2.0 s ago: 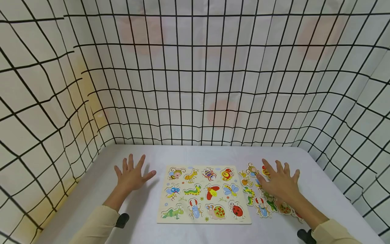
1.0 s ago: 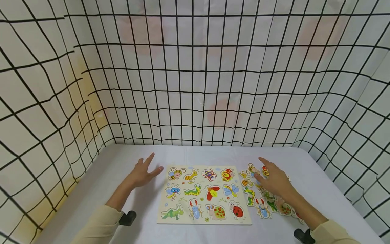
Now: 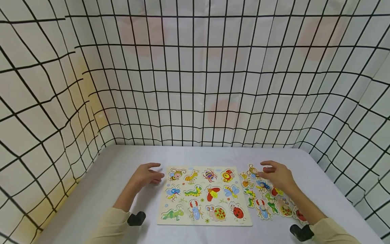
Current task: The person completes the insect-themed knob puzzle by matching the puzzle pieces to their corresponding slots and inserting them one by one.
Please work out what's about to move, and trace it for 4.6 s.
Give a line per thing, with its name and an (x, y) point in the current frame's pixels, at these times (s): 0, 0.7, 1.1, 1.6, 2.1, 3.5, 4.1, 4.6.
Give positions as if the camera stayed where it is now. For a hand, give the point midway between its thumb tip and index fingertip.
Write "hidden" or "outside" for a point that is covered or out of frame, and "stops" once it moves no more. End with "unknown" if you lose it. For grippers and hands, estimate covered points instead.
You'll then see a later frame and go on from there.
left hand: (164, 170) (168, 175) stops

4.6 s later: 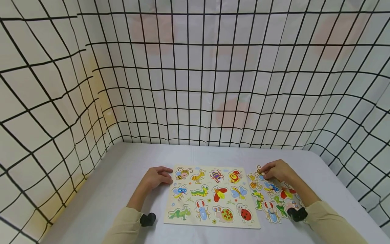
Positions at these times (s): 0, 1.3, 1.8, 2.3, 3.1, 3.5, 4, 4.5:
bee puzzle piece: (261, 174) (253, 173) (245, 172) (236, 171) (219, 172) (211, 173) (201, 173) (191, 174)
right hand: (264, 174) (256, 171) (248, 170) (239, 169) (222, 170) (214, 171) (204, 172) (195, 173)

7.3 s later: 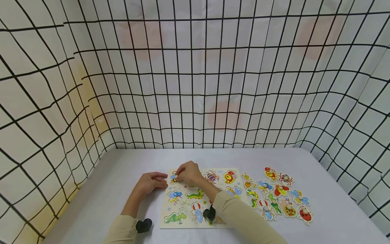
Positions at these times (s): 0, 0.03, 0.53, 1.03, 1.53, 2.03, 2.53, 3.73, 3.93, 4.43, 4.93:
right hand: (179, 177) (179, 177) (179, 177) (180, 176) (185, 175) (194, 171) (206, 169) (238, 170) (241, 171) (249, 175) (250, 179)

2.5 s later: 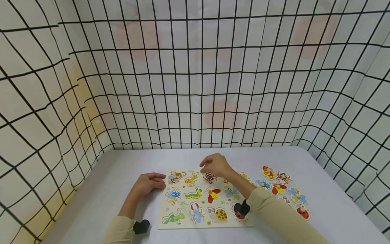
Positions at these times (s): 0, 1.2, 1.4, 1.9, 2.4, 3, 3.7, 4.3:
right hand: (204, 169) (235, 170) (239, 170) (246, 174) (248, 178) (248, 181) stops

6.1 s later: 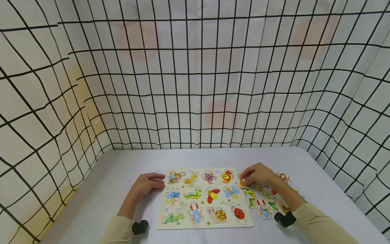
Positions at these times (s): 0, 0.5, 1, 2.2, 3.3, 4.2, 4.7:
orange ant puzzle piece: (244, 180) (240, 180) (233, 178) (211, 177) (191, 179) stops
right hand: (245, 181) (240, 179) (235, 177) (212, 176) (193, 178) stops

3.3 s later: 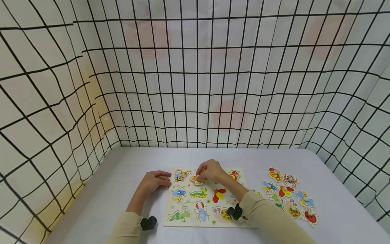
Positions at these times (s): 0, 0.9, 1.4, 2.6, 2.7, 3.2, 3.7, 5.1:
right hand: (200, 177) (198, 178) (197, 178) (198, 178) (198, 178) (198, 177) (203, 175) (231, 170)

